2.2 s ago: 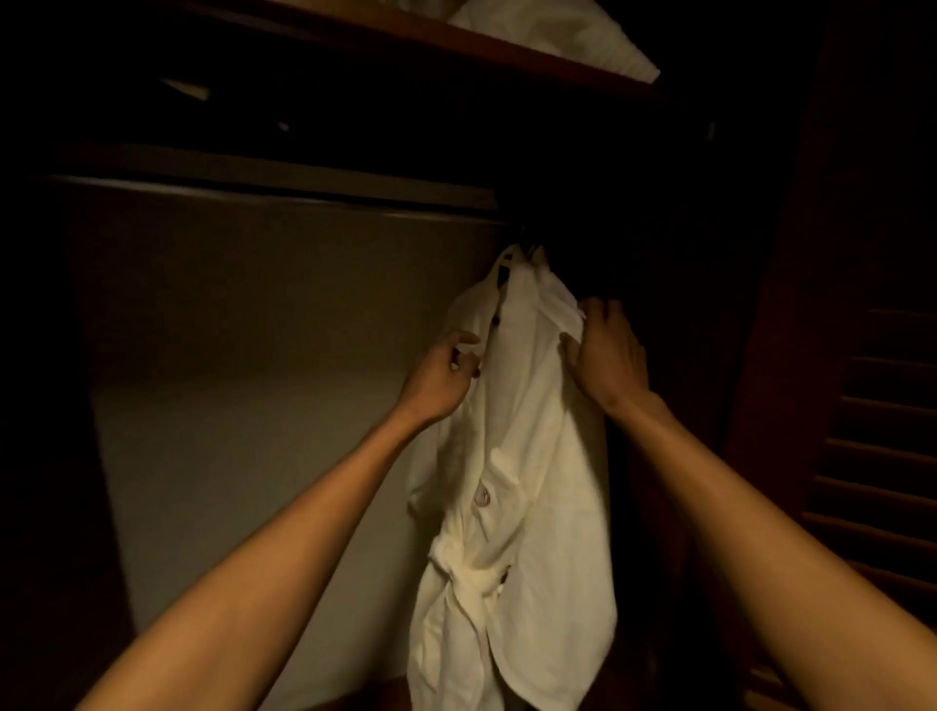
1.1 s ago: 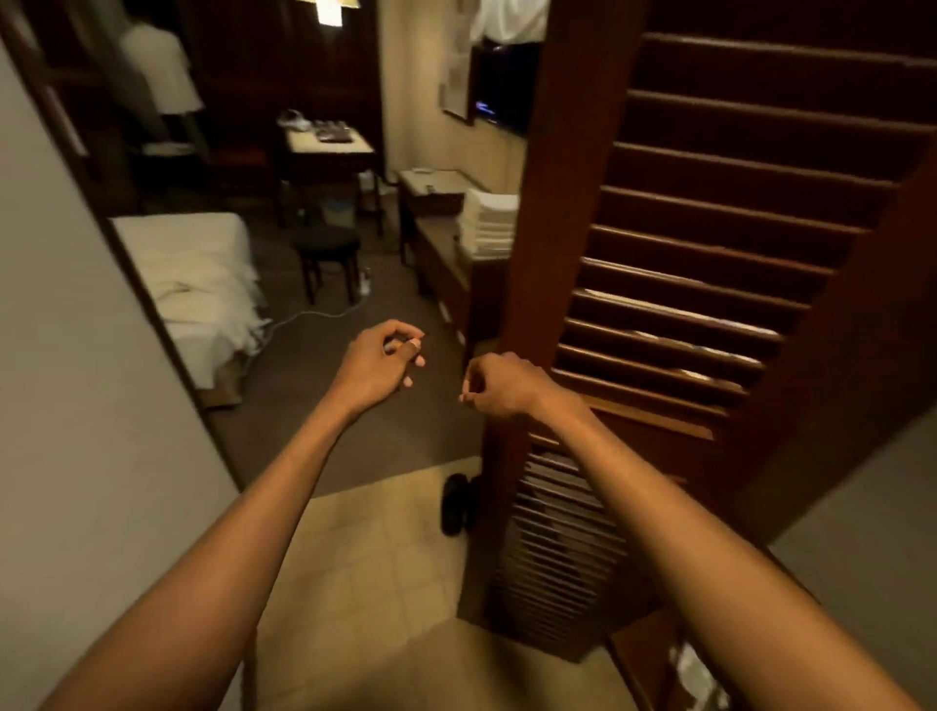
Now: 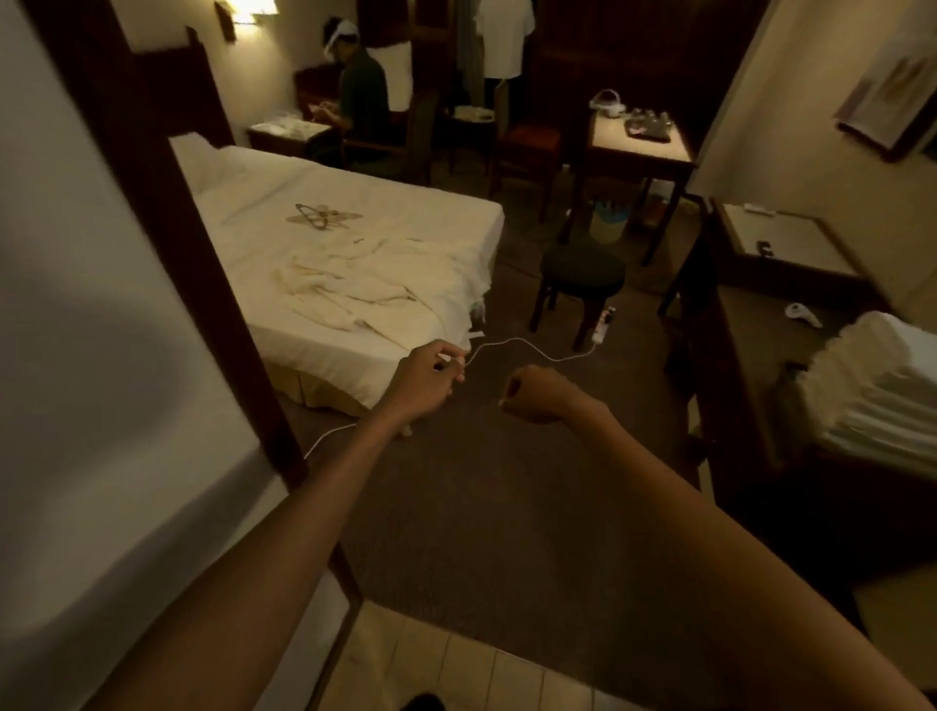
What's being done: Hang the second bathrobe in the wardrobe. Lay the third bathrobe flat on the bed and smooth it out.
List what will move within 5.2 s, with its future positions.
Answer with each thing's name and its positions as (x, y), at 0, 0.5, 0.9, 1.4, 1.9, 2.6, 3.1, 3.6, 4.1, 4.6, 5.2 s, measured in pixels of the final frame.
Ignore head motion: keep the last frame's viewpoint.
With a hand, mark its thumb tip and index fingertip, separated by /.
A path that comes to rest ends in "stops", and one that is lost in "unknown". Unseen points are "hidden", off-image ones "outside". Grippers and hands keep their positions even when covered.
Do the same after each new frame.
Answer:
beige plastic hanger: (331, 216) (331, 216) (331, 216) (331, 216) (331, 216) (331, 216) (325, 213) (328, 211) (330, 238) (318, 276) (301, 281)
left hand: (459, 360)/(465, 360) (443, 230)/(445, 234) (451, 186)/(451, 188) (433, 162)/(432, 164) (406, 147)/(405, 149) (361, 186)/(359, 188) (343, 219)/(341, 220) (340, 207)/(337, 207) (330, 221)/(320, 228) (311, 254)/(310, 258) (296, 258)/(294, 266)
right hand: (500, 405)/(510, 403) (472, 254)/(474, 254) (478, 201)/(479, 202) (460, 172)/(462, 173) (427, 155)/(428, 155) (374, 191)/(377, 192) (349, 215)/(353, 209) (354, 214)/(354, 213) (364, 226)/(357, 226) (349, 239)/(345, 243) (289, 259)/(286, 261)

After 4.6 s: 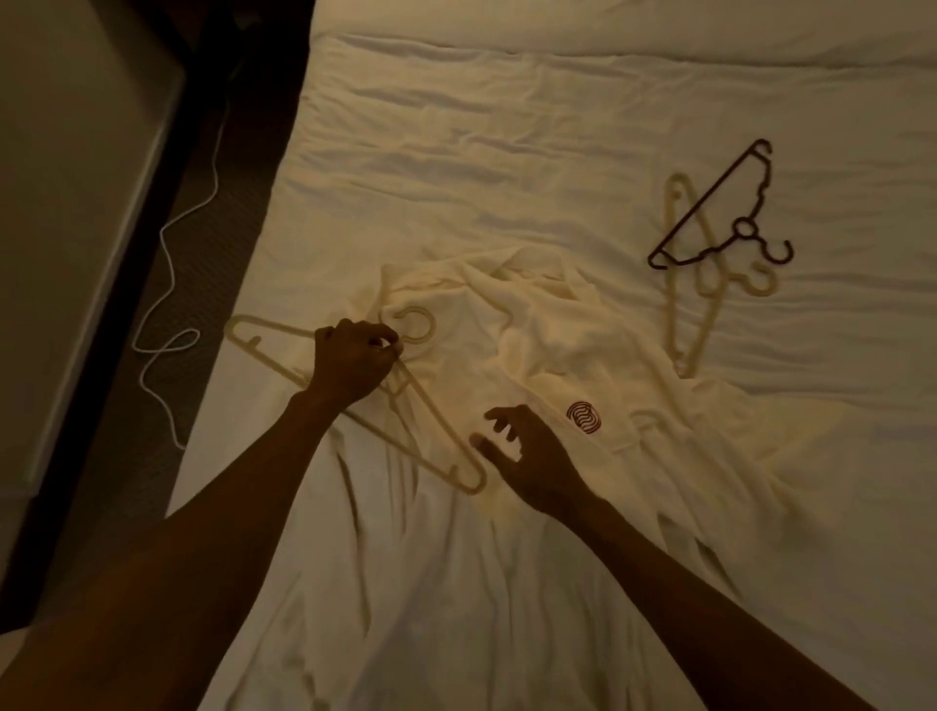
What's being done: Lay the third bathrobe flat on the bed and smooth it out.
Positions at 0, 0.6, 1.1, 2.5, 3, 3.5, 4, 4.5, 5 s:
beige plastic hanger: (369, 386) (357, 346) (366, 317) (390, 301) (419, 320) (440, 327) (456, 335) (445, 305) (449, 312)
left hand: (400, 344)/(394, 345) (385, 308)/(386, 309) (395, 289)/(404, 290) (419, 336)/(445, 333) (467, 334)/(460, 324) (369, 355)/(370, 359) (369, 380)/(359, 376) (327, 367)/(329, 366) (390, 320)/(372, 337)
right hand: (475, 442)/(486, 417) (435, 276)/(425, 273) (423, 269)/(425, 267) (540, 349)/(548, 349) (534, 375)/(527, 376) (404, 383)/(406, 363) (431, 392)/(436, 390) (388, 351)/(391, 350) (461, 312)/(470, 298)

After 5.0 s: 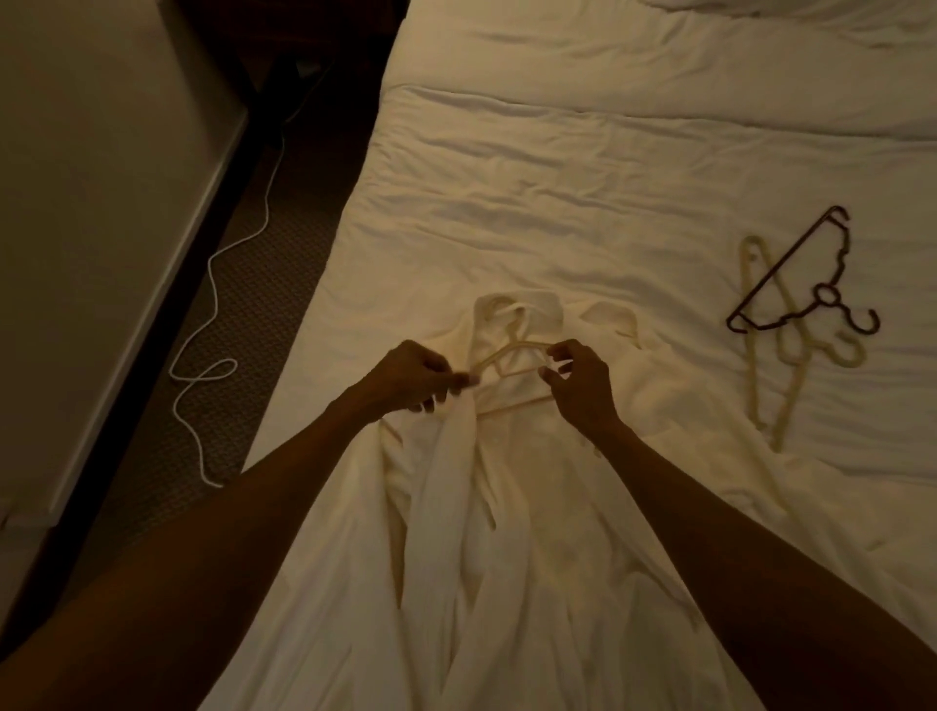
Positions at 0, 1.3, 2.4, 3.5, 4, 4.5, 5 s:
white bathrobe with chest logo and belt: (527, 564) (527, 564) (545, 547) (528, 537) (527, 567) (531, 555) (541, 602)
beige plastic hanger: (524, 369) (498, 323) (517, 367) stops
left hand: (475, 379)/(451, 395) (481, 251)/(467, 242) (438, 643)/(390, 614) outside outside outside outside
right hand: (539, 371)/(549, 356) (567, 301)/(564, 295) (722, 661)/(749, 644) outside outside outside outside

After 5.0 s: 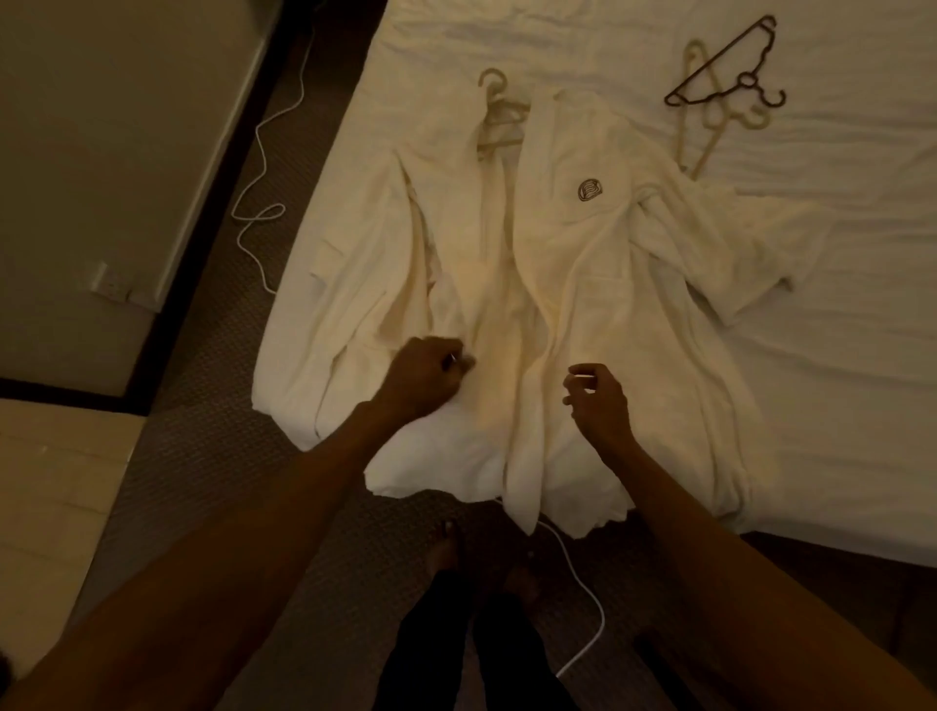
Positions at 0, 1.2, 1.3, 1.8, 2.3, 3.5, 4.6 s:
white bathrobe with chest logo and belt: (520, 315) (531, 326) (532, 327) (526, 325) (521, 324) (511, 292) (507, 285)
left hand: (466, 356)/(446, 378) (515, 468)/(508, 429) (489, 489)/(476, 450) (531, 495)/(515, 473) (492, 465)/(483, 457) (451, 390)/(454, 379) (433, 295)/(442, 297)
right hand: (571, 377)/(570, 373) (551, 336)/(561, 353) (533, 370)/(556, 377) (538, 398)/(536, 401) (521, 401)/(527, 403) (463, 322)/(496, 313) (494, 286)/(507, 288)

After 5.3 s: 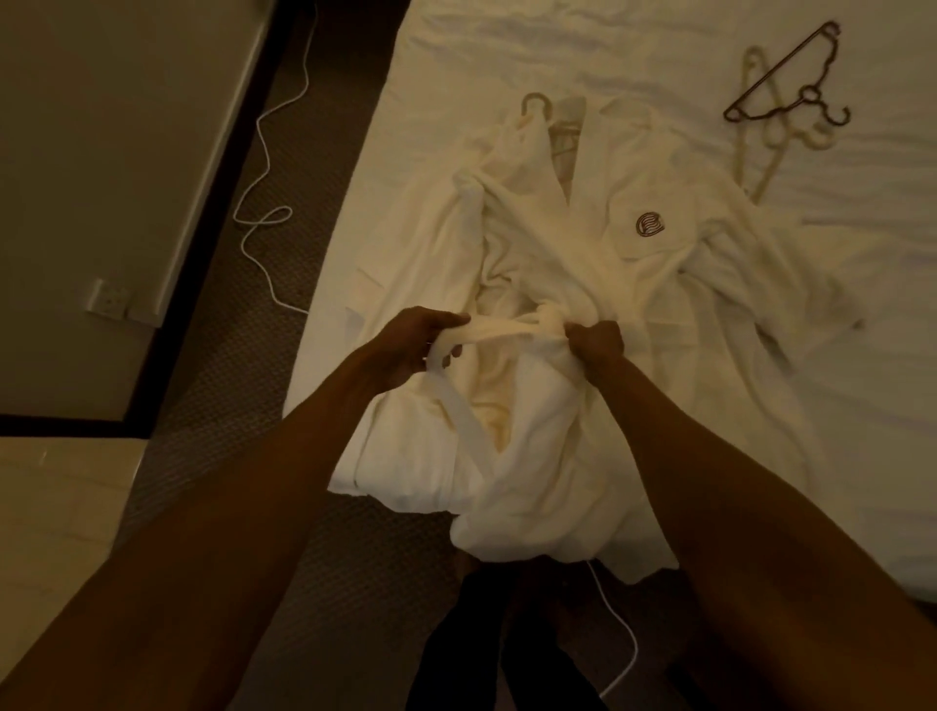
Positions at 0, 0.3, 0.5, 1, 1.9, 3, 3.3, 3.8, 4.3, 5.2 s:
white bathrobe with chest logo and belt: (571, 337) (575, 329) (574, 329) (566, 324) (588, 316) (639, 324) (644, 320) (632, 321) (742, 325) (931, 422)
left hand: (461, 323)/(466, 329) (493, 311)/(494, 324) (485, 305)/(487, 314) (450, 259)/(455, 288) (519, 240)/(518, 267) (618, 307)/(614, 295) (638, 336)/(664, 334) (671, 369)/(654, 330) (724, 300)/(715, 266) unknown
right hand: (563, 322)/(595, 329) (547, 311)/(568, 277) (515, 335)/(517, 317) (553, 288)/(553, 295) (521, 302)/(528, 269) (698, 353)/(695, 347) (695, 377)/(678, 371) (695, 417)/(698, 433) (890, 284)/(871, 321) unknown

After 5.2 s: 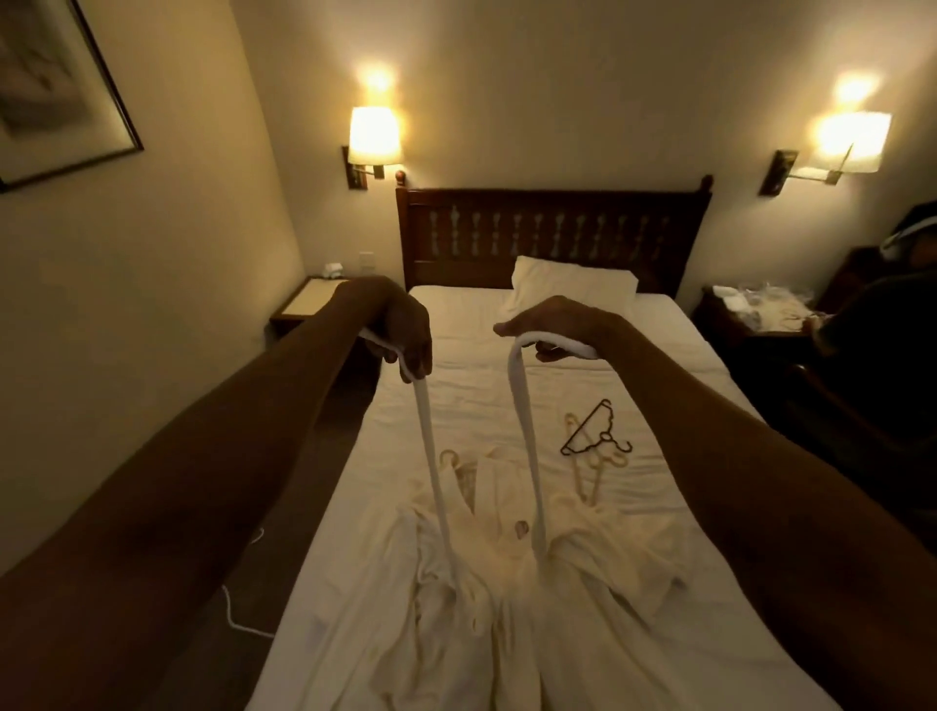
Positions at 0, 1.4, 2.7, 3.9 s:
white bathrobe with chest logo and belt: (498, 608) (554, 507) (535, 482) (542, 512)
left hand: (420, 372)/(423, 372) (520, 299)/(526, 304) (502, 297)/(496, 303) (500, 359)/(502, 358)
right hand: (507, 333)/(504, 335) (515, 261)/(517, 252) (530, 286)/(523, 294) (540, 360)/(530, 367)

